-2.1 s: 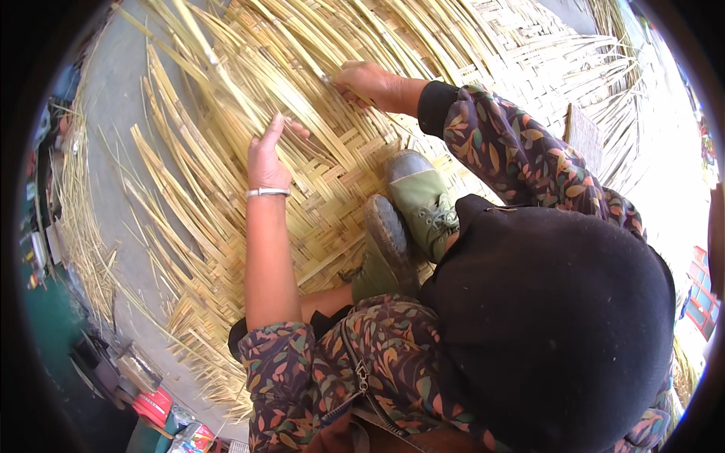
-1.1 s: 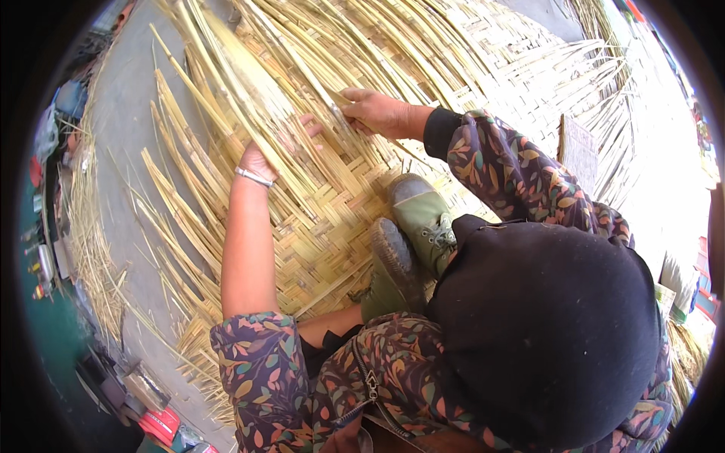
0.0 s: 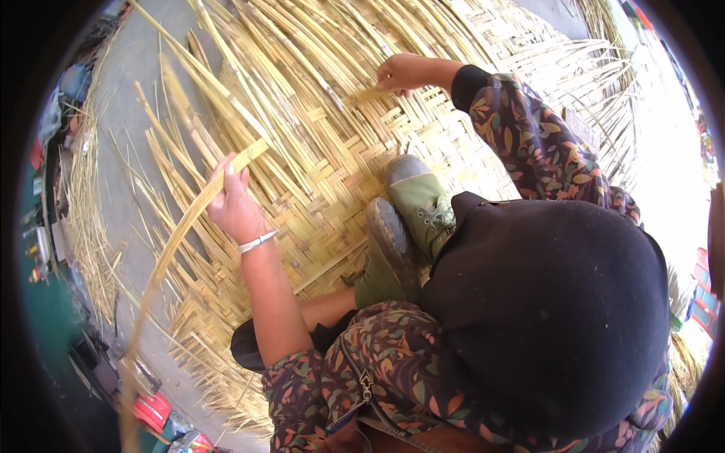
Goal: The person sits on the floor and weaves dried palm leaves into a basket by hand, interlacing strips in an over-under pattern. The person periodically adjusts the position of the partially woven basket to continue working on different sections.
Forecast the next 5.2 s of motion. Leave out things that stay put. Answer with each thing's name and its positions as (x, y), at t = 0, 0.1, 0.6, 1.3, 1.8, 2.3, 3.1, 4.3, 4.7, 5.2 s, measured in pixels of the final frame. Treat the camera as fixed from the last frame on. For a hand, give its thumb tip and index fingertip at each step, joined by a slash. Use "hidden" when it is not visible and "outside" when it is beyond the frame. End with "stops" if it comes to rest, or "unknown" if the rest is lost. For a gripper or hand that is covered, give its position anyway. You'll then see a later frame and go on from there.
long flat palm leaf strip: (258, 148) (266, 165) (279, 183) (268, 186) (295, 170) (306, 166) (297, 174) (266, 157) (270, 157) (275, 152)
left hand: (227, 167)/(228, 157) (228, 191)/(228, 183) (236, 215)/(240, 211) (225, 226)/(230, 221) (279, 175)/(271, 179) (290, 173)/(280, 187) (283, 181)/(274, 193) (230, 191)/(227, 190) (238, 174)/(236, 186) (244, 160)/(250, 165)
right hand: (376, 89)/(386, 91) (373, 95)/(378, 94) (376, 107)/(382, 104) (380, 102)/(391, 97) (371, 115)/(382, 109) (367, 119)/(381, 109) (375, 119)/(384, 111) (281, 172)/(291, 168) stops

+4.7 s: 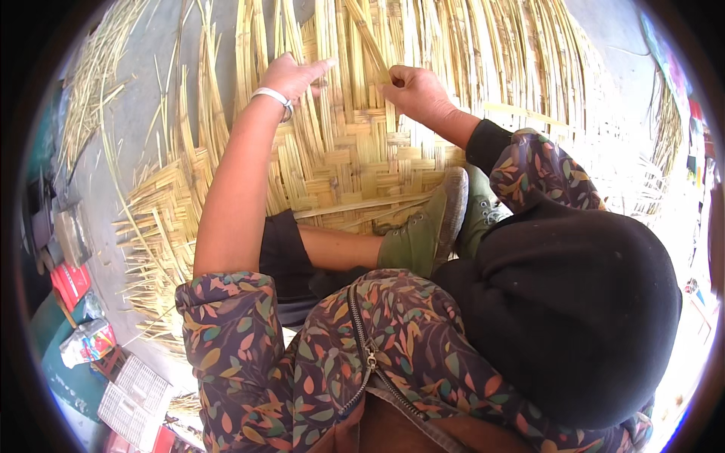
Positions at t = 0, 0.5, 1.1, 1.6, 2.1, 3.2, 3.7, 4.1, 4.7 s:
long flat palm leaf strip: (379, 66) (390, 65) (376, 64) (305, 39) (296, 105) (269, 125) (266, 96) (274, 84) (277, 85)
left hand: (333, 59)/(314, 70) (355, 50)/(346, 60) (353, 53)/(354, 55) (326, 43)/(342, 45) (282, 105)/(280, 96) (184, 149)/(195, 139) (241, 94)/(236, 90) (258, 86)/(244, 81) (268, 79)/(273, 75)
right hand: (383, 88)/(392, 91) (385, 87)/(393, 93) (376, 89)/(383, 85) (378, 96)/(373, 85) (382, 97)/(381, 91) (296, 112)/(300, 95) (282, 110)/(296, 108) (289, 102)/(300, 103) (291, 107)/(300, 108)

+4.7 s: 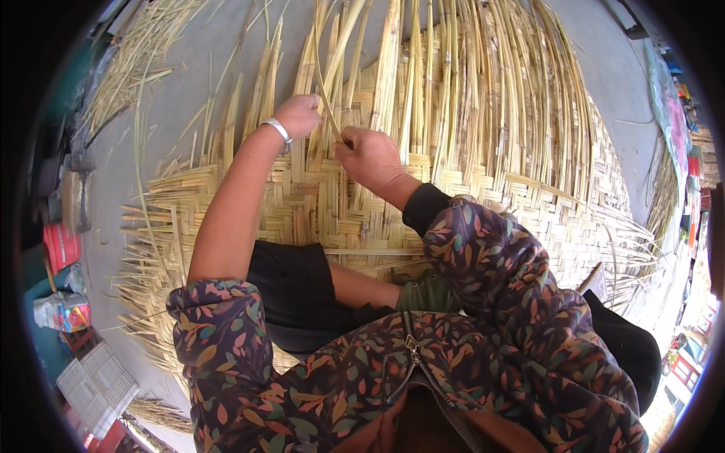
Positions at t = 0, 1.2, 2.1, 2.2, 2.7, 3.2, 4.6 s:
long flat palm leaf strip: (333, 122) (341, 116) (305, 146) (302, 145) (301, 154) (279, 155) (287, 127)
left hand: (320, 113)/(324, 111) (332, 121)/(316, 114) (277, 140)/(277, 132) (275, 142)/(275, 135) (275, 153)/(276, 145) (254, 162)/(252, 156) (267, 125)/(261, 137)
right hand: (343, 146)/(349, 149) (344, 144)/(353, 146) (340, 145)/(340, 141) (342, 145)/(339, 139) (352, 163)/(345, 159) (302, 155)/(300, 146) (292, 144)/(302, 147)

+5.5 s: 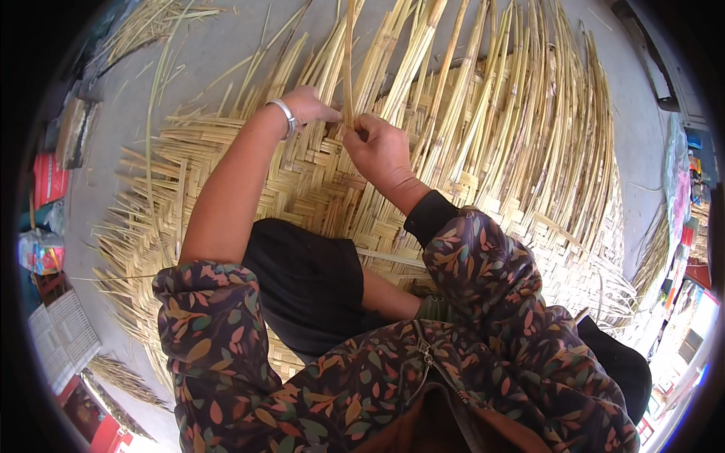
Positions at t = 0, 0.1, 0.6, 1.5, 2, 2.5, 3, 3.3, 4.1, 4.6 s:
long flat palm leaf strip: (348, 108) (350, 107) (354, 106) (300, 101) (295, 126) (262, 122) (275, 102) (287, 87) (286, 98) (301, 87)
left hand: (342, 117)/(323, 107) (344, 116)/(327, 105) (339, 118)/(334, 111) (278, 86)/(283, 81) (278, 112)/(273, 116) (258, 135)/(256, 131) (217, 152)/(212, 152) (268, 94)/(277, 91) (292, 105)/(287, 102) (288, 101)/(281, 102)
right hand: (348, 132)/(355, 135) (350, 134)/(356, 136) (353, 130)/(358, 133) (344, 134)/(345, 132) (350, 145)/(346, 138) (283, 128)/(294, 124) (288, 118)/(295, 116) (292, 113)/(299, 111) (288, 121)/(299, 120) (297, 109)/(306, 111)

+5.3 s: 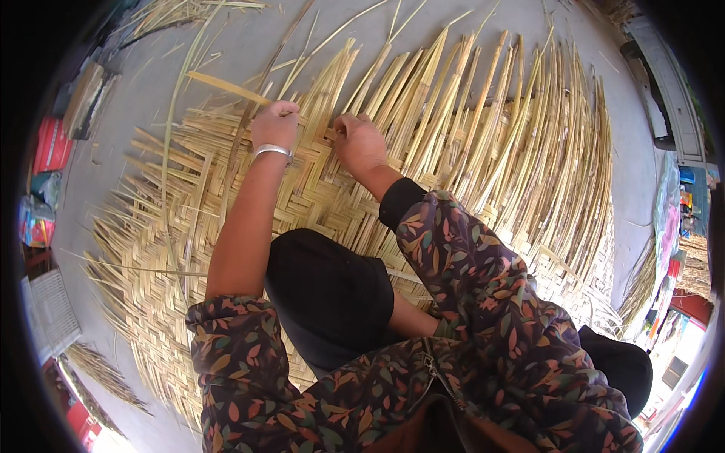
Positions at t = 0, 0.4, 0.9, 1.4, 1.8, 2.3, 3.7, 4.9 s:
long flat palm leaf strip: (312, 127) (310, 136) (336, 147) (484, 208) (514, 217) (533, 225) (557, 250) (597, 298)
left hand: (292, 114)/(294, 107) (285, 125)/(287, 118) (327, 153)/(327, 126) (309, 151)/(312, 127) (353, 165)/(342, 147) (520, 253)/(534, 234) (497, 252)/(517, 237) (666, 316)/(672, 321)
right hand: (340, 137)/(339, 131) (342, 146)/(336, 141) (351, 197)/(339, 173) (573, 241)/(577, 237) (553, 266)/(558, 267) (590, 248)/(587, 247) (624, 318)/(625, 314) (649, 329)/(648, 319)

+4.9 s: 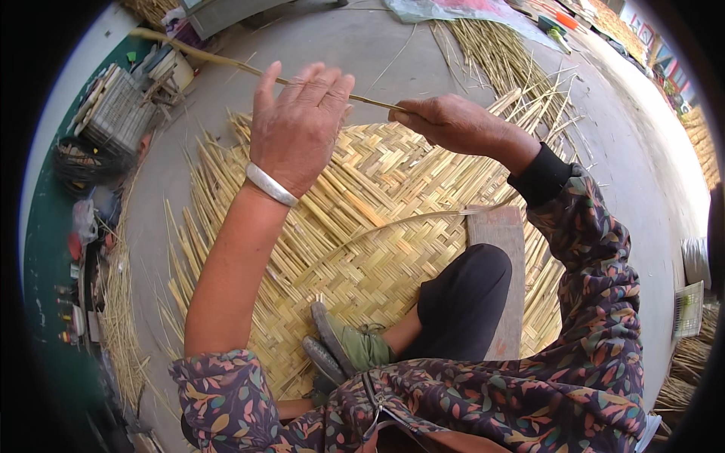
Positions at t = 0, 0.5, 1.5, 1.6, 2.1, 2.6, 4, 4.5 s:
shorter palm leaf strip: (328, 92) (253, 183) (245, 222) (235, 225) (251, 171) (297, 220) (276, 260) (229, 308)
left hand: (339, 105)/(350, 78) (295, 147)/(295, 144) (289, 215)/(293, 205) (296, 226)/(301, 212) (245, 257)/(232, 250) (284, 309)/(283, 306) (285, 323)/(288, 323) (284, 324)/(287, 324)
right hand: (402, 118)/(399, 115) (345, 167)/(359, 164) (503, 92)/(519, 97) (434, 149)/(430, 148) (299, 147)/(273, 146) (283, 278)/(290, 283) (299, 290)/(303, 287) (300, 293)/(300, 289)

